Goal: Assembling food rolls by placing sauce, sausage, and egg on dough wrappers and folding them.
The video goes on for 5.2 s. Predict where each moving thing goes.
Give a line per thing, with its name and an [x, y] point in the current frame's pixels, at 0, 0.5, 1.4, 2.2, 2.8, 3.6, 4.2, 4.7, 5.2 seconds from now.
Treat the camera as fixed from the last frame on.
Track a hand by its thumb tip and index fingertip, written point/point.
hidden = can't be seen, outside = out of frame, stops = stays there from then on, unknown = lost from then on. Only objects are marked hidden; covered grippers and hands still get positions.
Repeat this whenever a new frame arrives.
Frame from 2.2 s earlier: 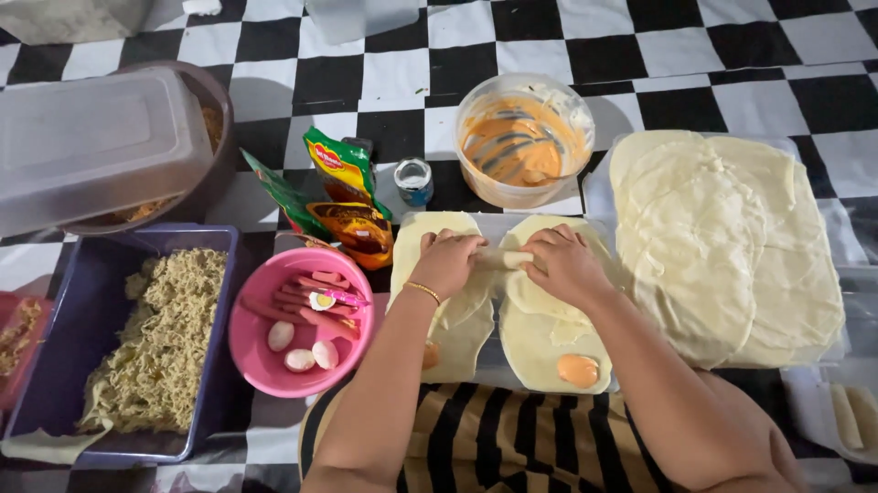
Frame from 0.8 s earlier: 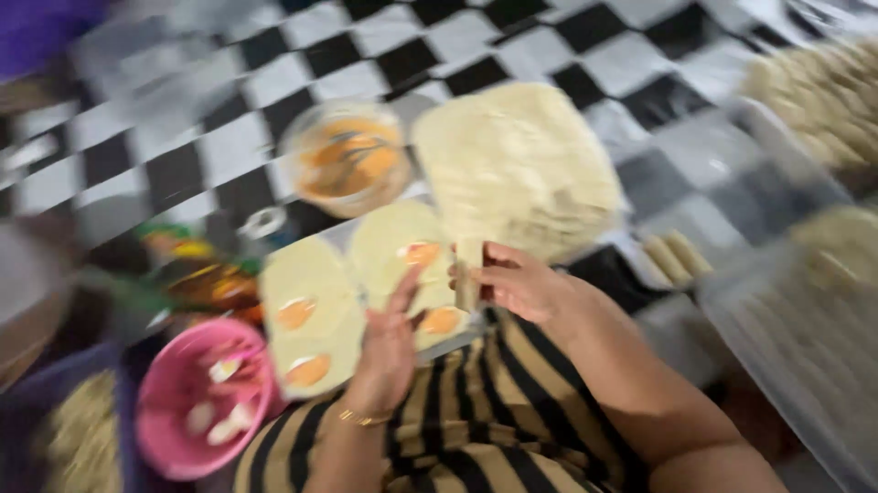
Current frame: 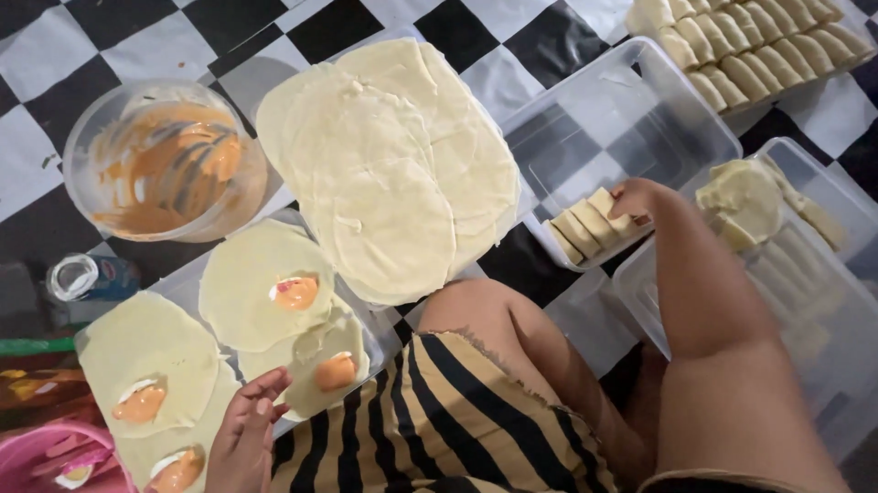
filled dough wrapper roll: [268, 285] [268, 285] [241, 288] [244, 286] [234, 287] [250, 280] [249, 278] [253, 277] [242, 290]
left hand: [265, 405]/[276, 376] [266, 367]/[258, 349] [259, 327]/[253, 326] [263, 318]/[254, 317] [244, 308]/[235, 305] [241, 324]/[240, 313] [273, 324]/[255, 297] [286, 305]/[258, 274] [258, 309]/[244, 296]
right hand: [615, 217]/[610, 212] [562, 140]/[566, 116] [297, 283]/[282, 284] [306, 302]/[298, 295] [255, 317]/[242, 315] [312, 262]/[312, 265] [306, 266]/[295, 263] [280, 274]/[276, 279] [268, 297]/[244, 287]

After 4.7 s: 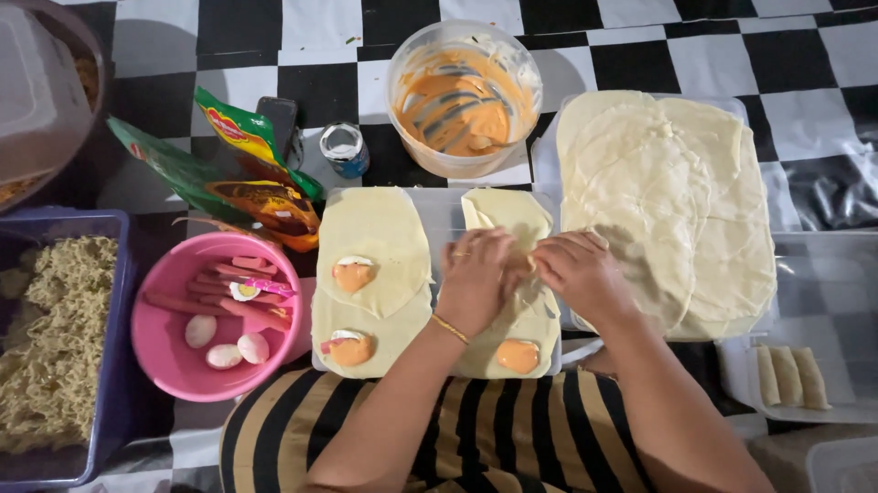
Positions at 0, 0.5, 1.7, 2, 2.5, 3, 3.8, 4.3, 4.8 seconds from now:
filled dough wrapper roll: [513, 241] [491, 248] [502, 247] [501, 231] [501, 214] [505, 210] [500, 182] [538, 254] [601, 434]
left hand: [519, 279]/[512, 240] [485, 266]/[481, 249] [503, 278]/[498, 254] [492, 252]/[485, 236] [481, 226]/[475, 208] [484, 228]/[488, 210] [478, 198]/[480, 181] [498, 206]/[529, 212] [465, 320]/[561, 308]
right hand: [543, 254]/[538, 256] [524, 266]/[515, 247] [515, 271]/[518, 256] [519, 246]/[518, 236] [522, 222]/[520, 213] [525, 225]/[515, 205] [520, 192]/[509, 179] [524, 216]/[523, 206] [558, 468]/[540, 341]

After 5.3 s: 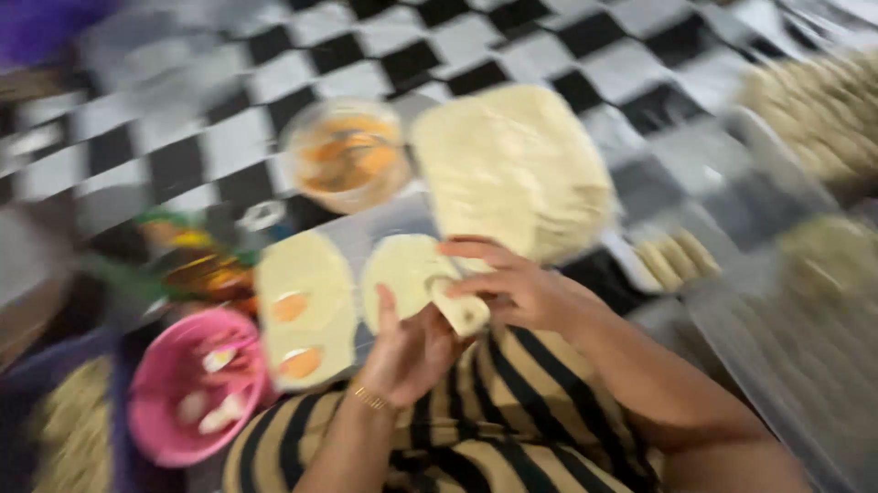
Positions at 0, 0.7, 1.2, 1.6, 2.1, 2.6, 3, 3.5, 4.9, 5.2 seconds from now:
filled dough wrapper roll: [460, 305] [722, 222] [692, 233] stops
filled dough wrapper roll: [407, 277] [407, 277] [407, 277] [407, 277] [393, 269] [392, 266] [397, 270] [406, 265] stops
left hand: [374, 282]/[471, 280] [384, 332]/[407, 324] [382, 330]/[393, 320] [423, 339]/[412, 319] [399, 310]/[394, 307] [397, 300]/[389, 293] [378, 320]/[374, 314] [412, 305]/[408, 290] [436, 305]/[422, 273] [439, 307]/[427, 277]
right hand: [482, 317]/[448, 283] [716, 246]/[732, 231] [728, 248]/[744, 236] [466, 295]/[467, 286] [434, 292]/[434, 290] [407, 296]/[393, 298] [434, 277]/[418, 267] [448, 267]/[446, 268] [415, 244]/[413, 246] [405, 244]/[412, 245]

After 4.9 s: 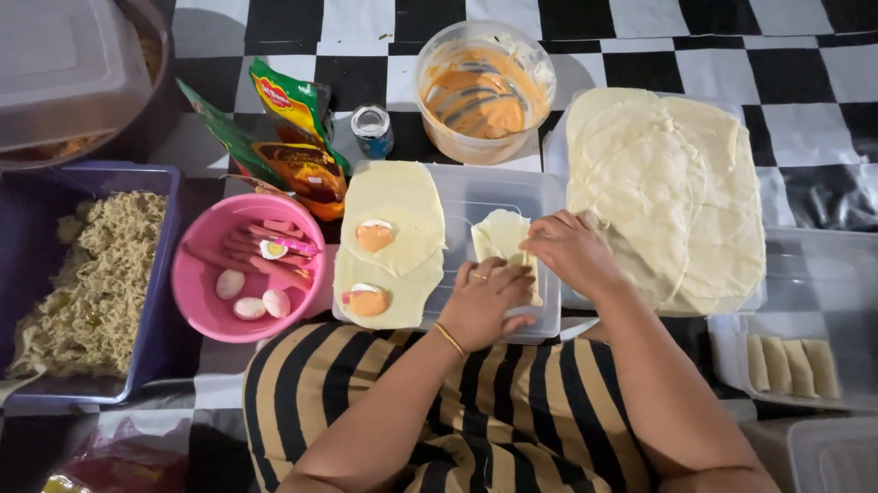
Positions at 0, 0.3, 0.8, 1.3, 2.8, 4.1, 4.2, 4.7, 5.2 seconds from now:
filled dough wrapper roll: [506, 260] [509, 259] [507, 263] [507, 261] [507, 248] [513, 234] [516, 242] [512, 263] [626, 295]
left hand: [531, 320]/[528, 280] [535, 325]/[532, 287] [506, 302]/[501, 279] [505, 293]/[494, 295] [495, 275]/[491, 257] [498, 228]/[515, 206] [491, 223]/[523, 221] [447, 252]/[519, 241] [560, 311]/[593, 280]
right hand: [533, 246]/[530, 247] [525, 243]/[532, 247] [528, 298]/[529, 282] [527, 267]/[524, 266] [530, 268]/[525, 254] [525, 223]/[527, 197] [520, 230]/[527, 207] [523, 296]/[555, 221] [654, 300]/[632, 276]

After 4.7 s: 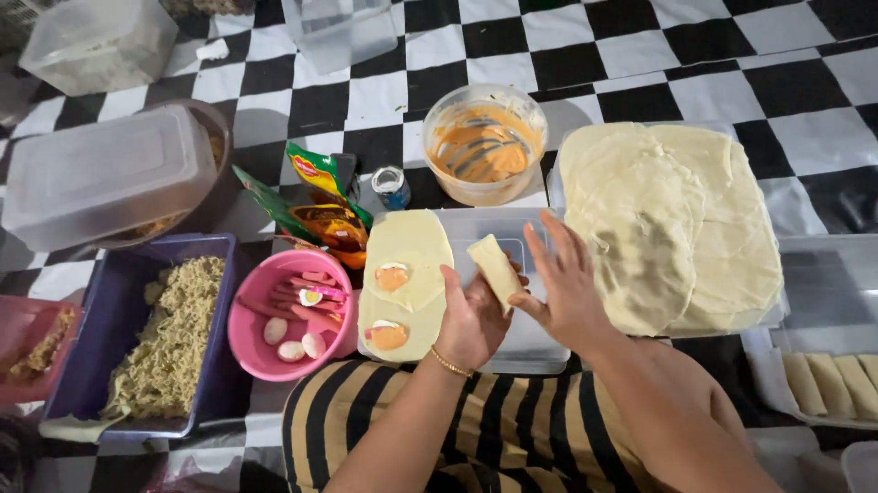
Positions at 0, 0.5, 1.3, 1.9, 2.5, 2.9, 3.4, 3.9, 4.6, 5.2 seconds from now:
filled dough wrapper roll: [497, 273] [612, 293] outside hidden hidden hidden hidden hidden hidden hidden
filled dough wrapper roll: [407, 262] [407, 262] [407, 262] [407, 262] [412, 248] [410, 244] [409, 242] [401, 248] [394, 247] [420, 249]
left hand: [438, 268]/[504, 253] [527, 306]/[567, 279] [464, 305]/[473, 294] [372, 268]/[369, 266] [402, 291]/[396, 286] [394, 261]/[390, 259] [381, 281]/[382, 267] [366, 264]/[367, 256] [373, 258]/[376, 253] [396, 250]/[397, 251]
right hand: [502, 299]/[525, 230] [633, 294]/[613, 274] outside [708, 252]/[704, 245] [430, 286]/[433, 280] [427, 248]/[425, 243] [400, 270]/[388, 263] [463, 270]/[462, 263] [412, 262]/[406, 259] [438, 217]/[450, 208]

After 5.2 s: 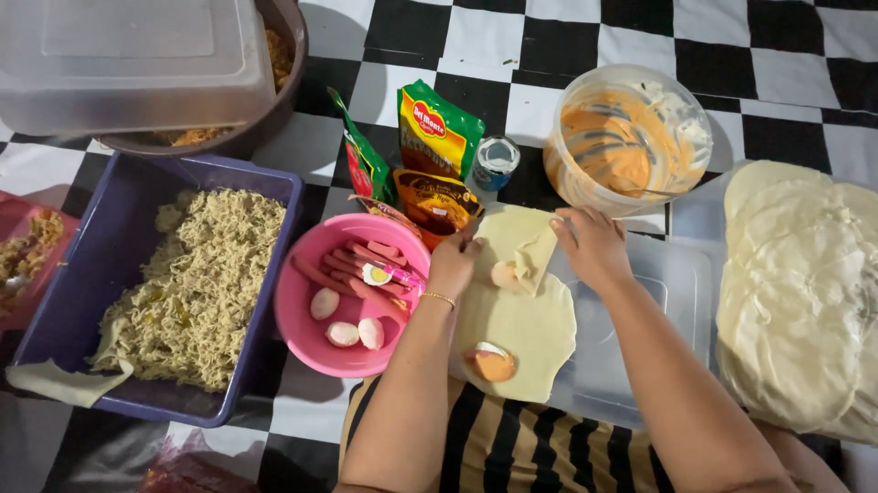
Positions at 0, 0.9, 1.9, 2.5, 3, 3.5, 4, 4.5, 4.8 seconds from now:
filled dough wrapper roll: [513, 252] [522, 259] [526, 256] [518, 257] [526, 256] [518, 259] [521, 252] [532, 250] [532, 234]
left hand: [480, 242]/[474, 240] [507, 279]/[510, 263] [501, 294]/[502, 267] [496, 293]/[497, 265] [503, 281]/[505, 270] [498, 294]/[502, 267] [500, 282]/[502, 261] [502, 249]/[505, 244] [509, 240]/[510, 222]
right hand: [552, 225]/[559, 215] [541, 288]/[540, 286] [548, 286]/[529, 265] [518, 233]/[525, 229] [522, 291]/[526, 271] [513, 239]/[520, 237] [520, 282]/[525, 266] [542, 268]/[535, 261] [551, 256]/[545, 239]

